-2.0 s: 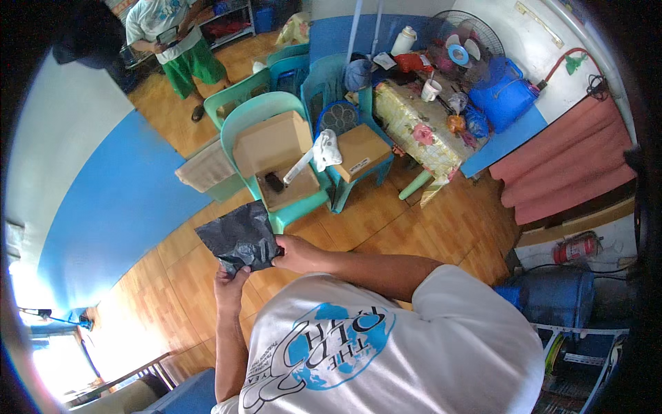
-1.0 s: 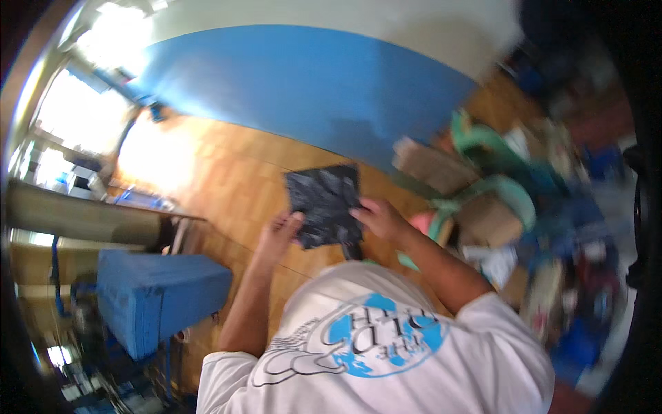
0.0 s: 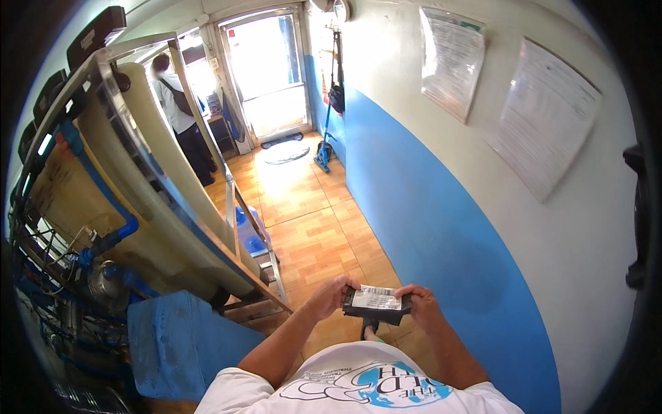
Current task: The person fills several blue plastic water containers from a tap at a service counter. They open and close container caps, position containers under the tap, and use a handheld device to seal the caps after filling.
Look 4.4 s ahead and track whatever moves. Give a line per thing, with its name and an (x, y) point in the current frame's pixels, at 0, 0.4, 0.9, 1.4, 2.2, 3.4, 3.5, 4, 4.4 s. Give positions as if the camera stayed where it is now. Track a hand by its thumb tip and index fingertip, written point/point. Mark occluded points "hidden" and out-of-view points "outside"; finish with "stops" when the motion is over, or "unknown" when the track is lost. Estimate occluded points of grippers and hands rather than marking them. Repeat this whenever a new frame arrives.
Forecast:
black plastic mailer with white label: (376, 303) (353, 216) (338, 169) (318, 127) (315, 107) (336, 99) (338, 99) (336, 97) (342, 97)
blue mop: (326, 137) (326, 137) (326, 137) (326, 137) (326, 137) (326, 137) (326, 137) (326, 137) (334, 126)
left hand: (347, 283)/(354, 286) (340, 213)/(335, 201) (340, 166)/(339, 171) (313, 125)/(318, 128) (309, 102)/(310, 103) (329, 107)/(334, 103) (326, 104)/(331, 101) (327, 108)/(332, 107) (327, 100)/(330, 100)
right hand: (406, 295)/(397, 295) (369, 213)/(366, 200) (350, 160)/(349, 146) (321, 133)/(319, 125) (319, 109)/(319, 110) (338, 101)/(340, 98) stops

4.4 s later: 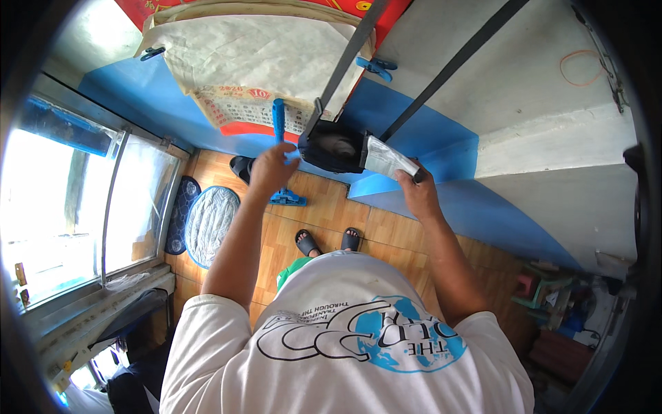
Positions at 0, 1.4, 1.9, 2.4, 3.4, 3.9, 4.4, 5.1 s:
black plastic mailer with white label: (391, 160) (318, 161) (296, 139) (302, 138) (337, 165) (328, 158) hidden hidden
black sling bag: (334, 147) (352, 157) (347, 163) (338, 161) (344, 150) (332, 145) (330, 146) (339, 149)
left hand: (301, 160)/(296, 147) (324, 170)/(316, 162) (331, 156)/(326, 159) (329, 179)/(318, 162) (342, 191)/(343, 181) (328, 179)/(327, 171) (348, 188)/(349, 174) (351, 184)/(351, 180)
right hand: (397, 170)/(394, 164) (327, 156)/(322, 156) (306, 137)/(307, 138) (312, 137)/(308, 137) (351, 163)/(350, 157) (338, 156)/(338, 154) (360, 169)/(356, 164) (355, 176)/(353, 179)

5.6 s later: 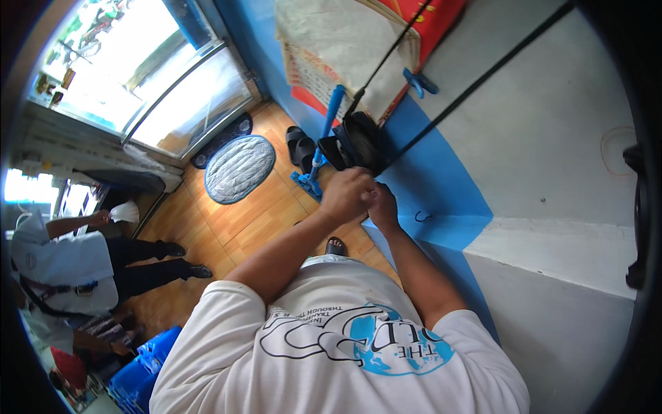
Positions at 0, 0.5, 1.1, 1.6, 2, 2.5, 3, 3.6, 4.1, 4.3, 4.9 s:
black sling bag: (355, 144) (354, 141) (354, 147) (357, 159) (375, 167) (375, 154) hidden hidden hidden hidden hidden
left hand: (372, 196)/(370, 190) (349, 179)/(356, 174) (354, 191)/(355, 187) (340, 159)/(336, 158) (342, 162)/(340, 167) (220, 312)/(218, 313) (165, 331)/(170, 329) (193, 351)/(198, 351) (174, 355)/(179, 355) (169, 351)/(173, 351) (143, 321)/(147, 321)
right hand: (362, 195)/(366, 188) (357, 183)/(359, 184) (360, 192)/(357, 193) (367, 196)/(370, 192) (396, 193)/(399, 191) (306, 248)/(310, 244) (236, 262)/(241, 256) (153, 295)/(157, 290) (162, 305)/(167, 302) (156, 304)/(161, 301) (131, 265)/(136, 262)

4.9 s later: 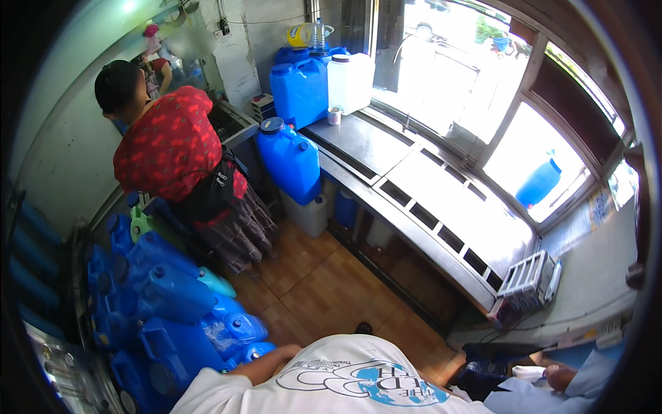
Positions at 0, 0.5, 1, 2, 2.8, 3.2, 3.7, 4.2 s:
blue plastic water container: (300, 93) (300, 93) (293, 90) (296, 109) (422, 146) (425, 151) (434, 161) (435, 159)
large round blue screw cap: hidden hidden (268, 71) (302, 99) (429, 140) (436, 136) hidden hidden
small white mug: (334, 116) (334, 116) (334, 116) (334, 116) (334, 116) (327, 112) (310, 112) (302, 99)
left hand: (305, 358)/(303, 358) (331, 188)/(324, 184) (291, 69)/(282, 64) (294, 79)/(283, 87) (422, 115)/(413, 117) (337, 121)/(318, 112) (316, 122)/(301, 113) (307, 109)/(302, 108)
right hand: (398, 359)/(399, 361) (406, 304)/(408, 307) (403, 247)/(406, 252) (413, 258)/(416, 262) (436, 121)/(446, 118) (451, 130)/(460, 123) (467, 137)/(473, 125) (466, 136)/(473, 125)

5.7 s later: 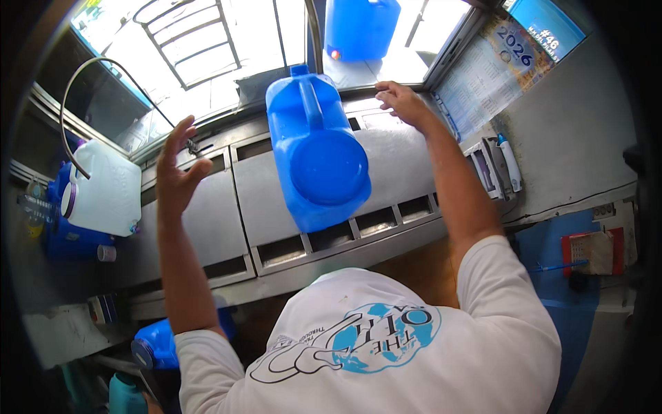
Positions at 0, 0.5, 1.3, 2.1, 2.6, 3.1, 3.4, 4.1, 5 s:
blue plastic water container: (316, 150) (328, 151) (328, 151) (340, 127) (345, 120) (329, 108) (317, 102) (308, 123) (319, 131)
large round blue screw cap: (328, 168) (328, 158) (334, 162) (352, 151) (379, 125) (388, 161) stops
curved metal gooseneck tap: (311, 21) (311, 21) (311, 21) (311, 21) (311, 21) (197, 35) (205, 47) outside outside
left hand: (218, 169)/(194, 119) (333, 203)/(287, 137) (339, 190)/(297, 145) (352, 195)/(297, 157) (366, 195)/(284, 166) (367, 186)/(288, 161) (360, 181)/(279, 157) (357, 181)/(282, 153) (351, 179)/(286, 151)
right hand: (383, 100)/(379, 94) (365, 159)/(359, 156) (319, 186)/(307, 133) (359, 180)/(319, 161) (376, 122)/(370, 107) (322, 120)/(328, 118) (316, 104)/(319, 111) (350, 136)/(336, 139) (360, 155)/(350, 156)

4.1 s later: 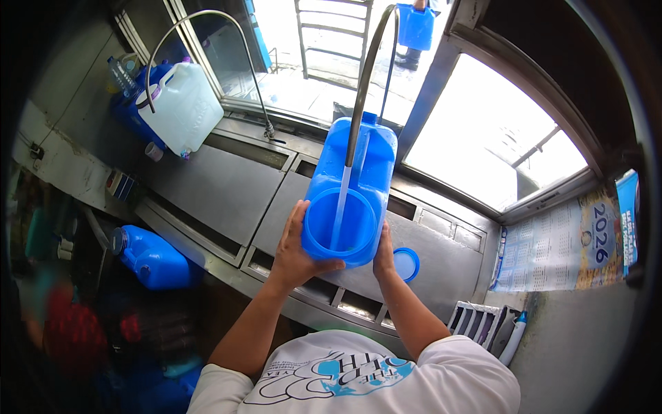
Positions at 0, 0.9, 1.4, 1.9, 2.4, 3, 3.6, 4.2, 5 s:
blue plastic water container: (350, 189) (354, 202) (356, 198) (351, 199) (351, 198) (354, 196) (350, 204) (352, 211) (352, 195)
curved metal gooseneck tap: (381, 26) (381, 26) (380, 22) (377, 25) (378, 24) (387, 23) (387, 23) (387, 23) (268, 31)
left hand: (342, 270)/(303, 203) (344, 264)/(309, 202) (334, 279)/(300, 213) (327, 288)/(296, 226) (330, 290)/(297, 225) (334, 282)/(304, 217) (344, 252)/(309, 193) (346, 251)/(304, 191) (337, 281)/(290, 222)
right hand: (387, 223)/(378, 215) (382, 245)/(377, 238) (382, 199)/(387, 188) (378, 185)/(384, 174) (380, 177)/(384, 167) (378, 208)/(387, 198) (365, 257)/(382, 236) (374, 252)/(379, 239) (379, 173)/(394, 170)

